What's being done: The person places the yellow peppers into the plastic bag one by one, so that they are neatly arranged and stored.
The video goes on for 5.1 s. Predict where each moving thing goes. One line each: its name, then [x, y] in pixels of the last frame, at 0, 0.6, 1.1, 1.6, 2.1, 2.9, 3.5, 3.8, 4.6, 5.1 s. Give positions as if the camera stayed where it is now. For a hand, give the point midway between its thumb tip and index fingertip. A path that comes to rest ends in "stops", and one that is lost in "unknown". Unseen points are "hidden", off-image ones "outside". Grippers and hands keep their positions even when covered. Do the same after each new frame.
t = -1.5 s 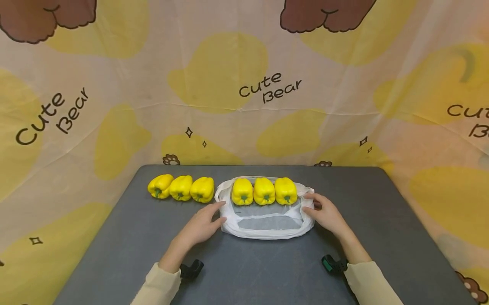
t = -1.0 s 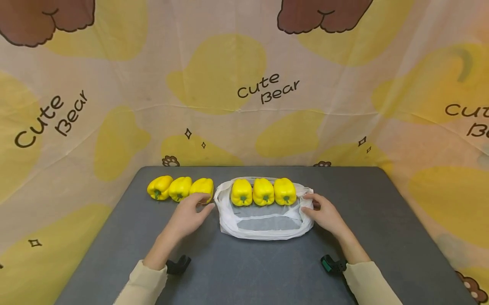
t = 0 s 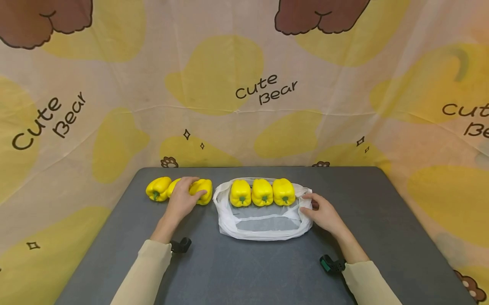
yellow bell pepper: [201, 191] [206, 193] [205, 191] [204, 184] [213, 181] [234, 181] [255, 189] [266, 195] [281, 212] [284, 217]
left hand: [200, 186] [207, 188] [206, 187] [205, 180] [214, 179] [236, 181] [257, 188] [268, 193] [283, 209] [286, 213]

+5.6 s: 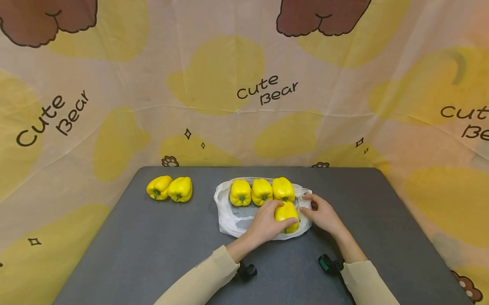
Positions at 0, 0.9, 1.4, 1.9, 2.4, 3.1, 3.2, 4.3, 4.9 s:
left hand: [287, 212] [279, 207] [261, 200] [233, 194] [201, 183] [178, 178] [176, 179] [183, 185] [185, 185]

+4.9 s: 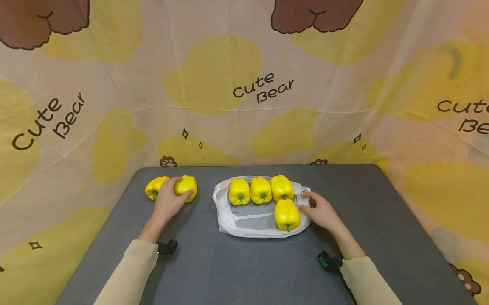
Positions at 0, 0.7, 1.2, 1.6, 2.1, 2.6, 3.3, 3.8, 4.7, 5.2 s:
yellow bell pepper: [186, 189] [193, 185] [198, 181] [207, 180] [220, 181] [236, 189] [250, 203] [257, 213] [262, 215] [263, 215]
left hand: [184, 185] [190, 180] [196, 179] [205, 178] [219, 180] [235, 187] [249, 202] [256, 209] [260, 210] [259, 210]

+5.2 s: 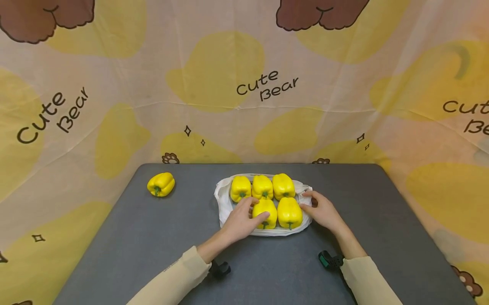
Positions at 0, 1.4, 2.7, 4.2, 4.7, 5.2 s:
yellow bell pepper: [161, 185] [161, 185] [161, 185] [162, 185] [164, 185] [173, 186]
left hand: [261, 209] [218, 191] [167, 182] [155, 176] [159, 178] [169, 179]

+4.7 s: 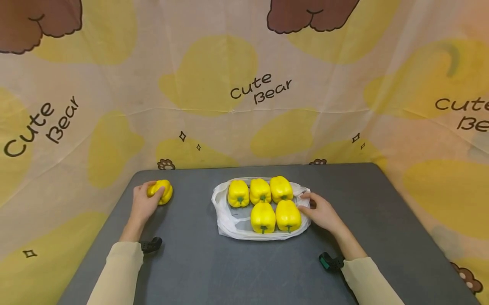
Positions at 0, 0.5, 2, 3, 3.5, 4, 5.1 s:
yellow bell pepper: [160, 192] [169, 193] [196, 189] [216, 197] [226, 206] [233, 215] [238, 218]
left hand: [155, 185] [165, 185] [192, 182] [214, 191] [224, 201] [232, 210] [239, 211]

